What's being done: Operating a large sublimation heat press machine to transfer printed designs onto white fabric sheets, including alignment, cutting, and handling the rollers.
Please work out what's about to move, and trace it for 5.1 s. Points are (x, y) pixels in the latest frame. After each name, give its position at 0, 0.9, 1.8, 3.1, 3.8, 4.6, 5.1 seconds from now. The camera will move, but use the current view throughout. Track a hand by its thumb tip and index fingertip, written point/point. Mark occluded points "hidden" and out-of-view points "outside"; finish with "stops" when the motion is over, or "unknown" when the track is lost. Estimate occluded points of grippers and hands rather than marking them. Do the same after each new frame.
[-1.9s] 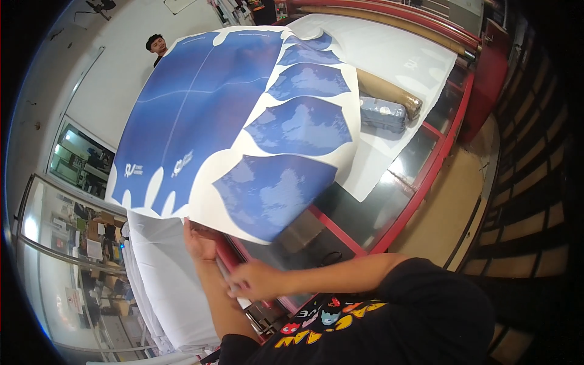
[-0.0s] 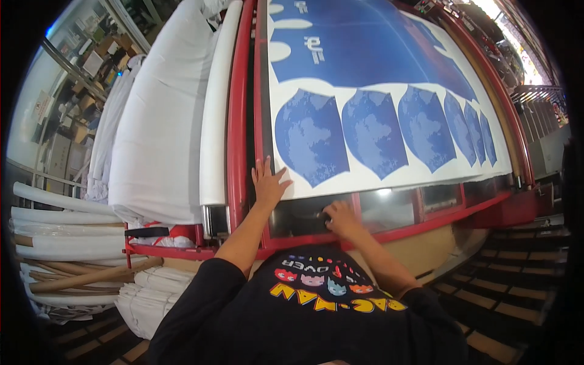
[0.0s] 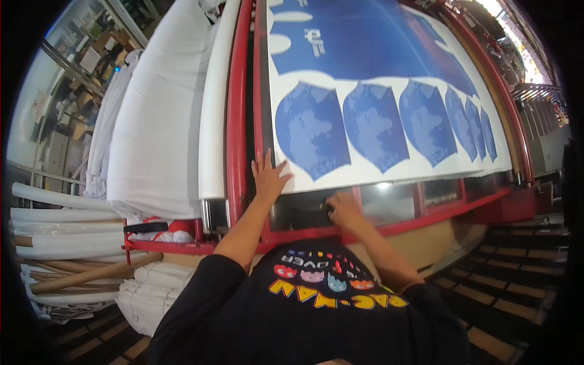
white fabric sheet: (160, 114) (162, 147) (134, 143) (397, 64) (498, 88) (470, 98) (445, 96)
scissors with black and white handles: (326, 210) (332, 163) (332, 163) (332, 163) (332, 163) hidden hidden
left hand: (291, 175)/(285, 161) (152, 204)/(152, 224) (136, 202)/(135, 186) (504, 192)/(496, 176) (546, 154)/(541, 151) (509, 160)/(502, 163) (454, 156)/(449, 154)
right hand: (330, 214)/(330, 203) (364, 219)/(374, 205) (367, 222)/(371, 213) (470, 242)/(466, 242) (521, 193)/(511, 183) (516, 153)/(512, 147) (497, 159)/(494, 156)

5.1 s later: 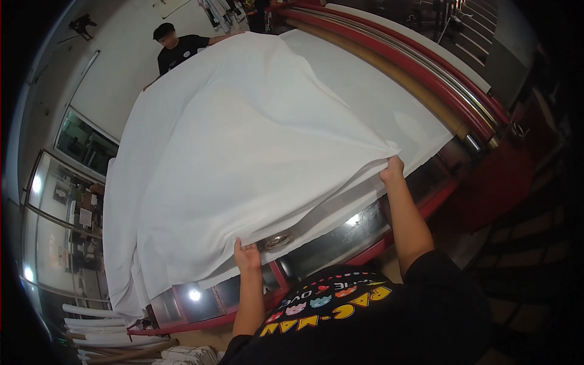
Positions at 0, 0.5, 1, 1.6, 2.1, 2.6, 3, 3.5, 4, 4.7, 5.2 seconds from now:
white fabric sheet: (242, 151) (251, 153) (251, 157) (251, 151) (251, 154) (252, 155) (248, 156) (215, 182) (186, 205) (181, 200) (171, 209)
left hand: (235, 237)/(240, 232) (244, 256)/(241, 254) (251, 259)/(227, 260) (261, 257)/(243, 245) (251, 255)/(238, 246) (254, 257)/(245, 251) (257, 262)/(249, 257) (252, 290)/(244, 286) (235, 364)/(229, 362) (166, 310)/(163, 308) (159, 300)/(158, 300)
right hand: (389, 148)/(387, 144) (389, 166)/(389, 164) (388, 165)/(388, 165) (397, 156)/(398, 154) (391, 169)/(391, 168) (401, 170)/(401, 163) (401, 168)/(402, 161) (281, 210)/(281, 192) (270, 206)/(283, 193) (281, 187)/(302, 186) (280, 195)/(298, 197)

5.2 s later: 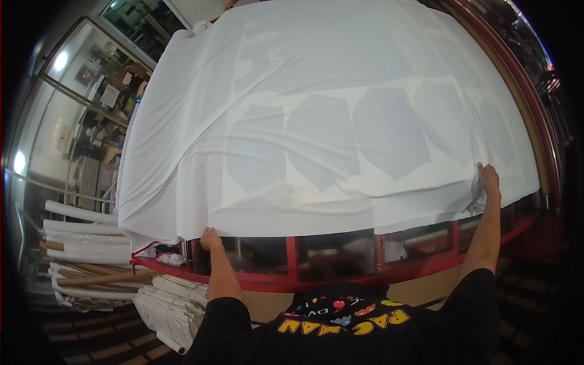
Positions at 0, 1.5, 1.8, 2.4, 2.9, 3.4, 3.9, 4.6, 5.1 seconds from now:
white fabric sheet: (333, 105) (301, 115) (232, 139) (204, 141) (204, 139) (246, 138) (256, 143) (245, 146) (233, 163)
left hand: (213, 226)/(208, 226) (203, 249)/(201, 248) (140, 222)/(133, 218) (122, 208)/(124, 211) (122, 209)/(117, 205) (227, 267)/(228, 256) (225, 255)/(225, 251) (231, 258)/(232, 254) (225, 263)/(227, 253)
right hand: (479, 163)/(485, 172) (440, 168)/(451, 158) (305, 235)/(309, 221) (321, 242)/(320, 239) (322, 248)/(323, 245) (343, 243)/(363, 231) (262, 271)/(259, 263) (290, 235)/(298, 225) (253, 303)/(257, 305)

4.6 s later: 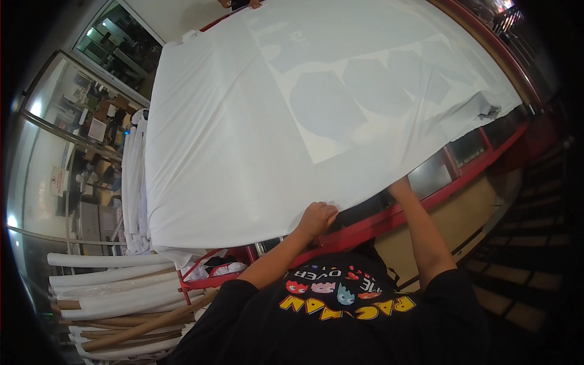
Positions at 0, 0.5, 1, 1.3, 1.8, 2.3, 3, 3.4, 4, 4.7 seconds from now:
white fabric sheet: (324, 96) (317, 113) (314, 122) (310, 117) (305, 108) (303, 101) (298, 91) (296, 88) (296, 85) (300, 78)
scissors with black and white handles: hidden (377, 249) (338, 229) (332, 215) (326, 196) (314, 169) (298, 139) (293, 127) (280, 106) (269, 85)
left hand: (335, 216)/(335, 212) (326, 228)/(325, 215) (322, 225)/(325, 219) (323, 224)/(325, 219) (324, 214)/(326, 199) (322, 201)/(320, 180) (324, 188)/(315, 168) (323, 188)/(316, 169) (322, 189)/(317, 169) (325, 190)/(321, 171)
right hand: (382, 171)/(384, 161) (372, 257)/(374, 260) (335, 238)/(341, 248) (330, 223)/(336, 232) (323, 199)/(332, 212) (311, 169)/(322, 183) (297, 141)/(308, 151) (291, 129)/(303, 138) (279, 106)/(290, 116) (268, 85)/(279, 92)

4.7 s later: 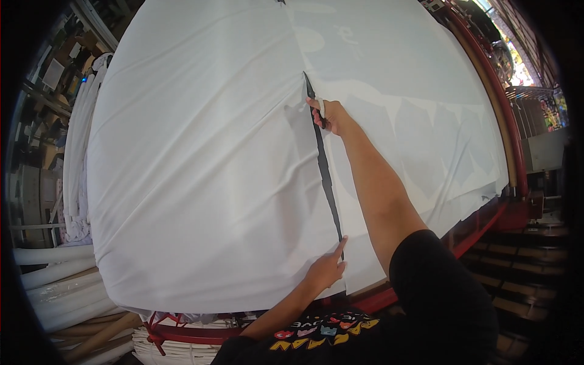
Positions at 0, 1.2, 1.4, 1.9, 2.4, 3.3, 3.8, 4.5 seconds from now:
blue printed transfer paper: (401, 91) (401, 91) (401, 91) (401, 91) (405, 119) (451, 116) (476, 92) (440, 57)
white fabric sheet: (356, 105) (336, 116) (334, 115) (411, 111) (431, 159) (478, 139) (495, 107) (494, 94)
scissors with black and white handles: (315, 100) (305, 51) (302, 46) (365, 168) (398, 280) (399, 256) (409, 251) (409, 251)
left hand: (346, 265)/(343, 238) (348, 269)/(349, 245) (349, 270)/(349, 245) (306, 270)/(297, 255) (351, 217)/(322, 200) (493, 135)/(473, 113) unknown
right hand: (307, 93)/(315, 107) (297, 43)/(307, 58) (291, 44)/(304, 52) (361, 189)/(361, 187) (409, 296)/(411, 291) (417, 260)/(415, 255) (502, 187)/(496, 179) (512, 169)/(508, 158)

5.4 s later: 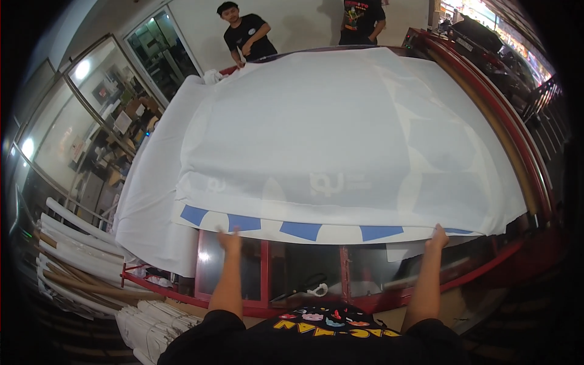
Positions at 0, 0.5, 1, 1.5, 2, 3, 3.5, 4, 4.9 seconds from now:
blue printed transfer paper: (324, 146) (324, 149) (322, 152) (317, 144) (325, 145) (315, 141) (306, 146) (321, 144) (337, 145)
white fabric sheet: (324, 137) (315, 143) (317, 146) (319, 131) (330, 131) (310, 129) (301, 133) (332, 129) (362, 140)
left hand: (238, 226)/(217, 226) (206, 234)/(199, 240) (185, 231)/(185, 231) (179, 247)/(182, 248) (185, 252)/(185, 255) (258, 211)/(244, 200) (247, 219)/(232, 207) (293, 222)/(279, 206) (293, 234)/(287, 223)
right hand: (437, 222)/(437, 224) (434, 234)/(438, 235) (433, 233)/(437, 234) (434, 220)/(435, 222) (434, 221)/(441, 225) (431, 222)/(437, 221) (423, 215)/(430, 213) (419, 227)/(416, 234) (473, 195)/(477, 196)

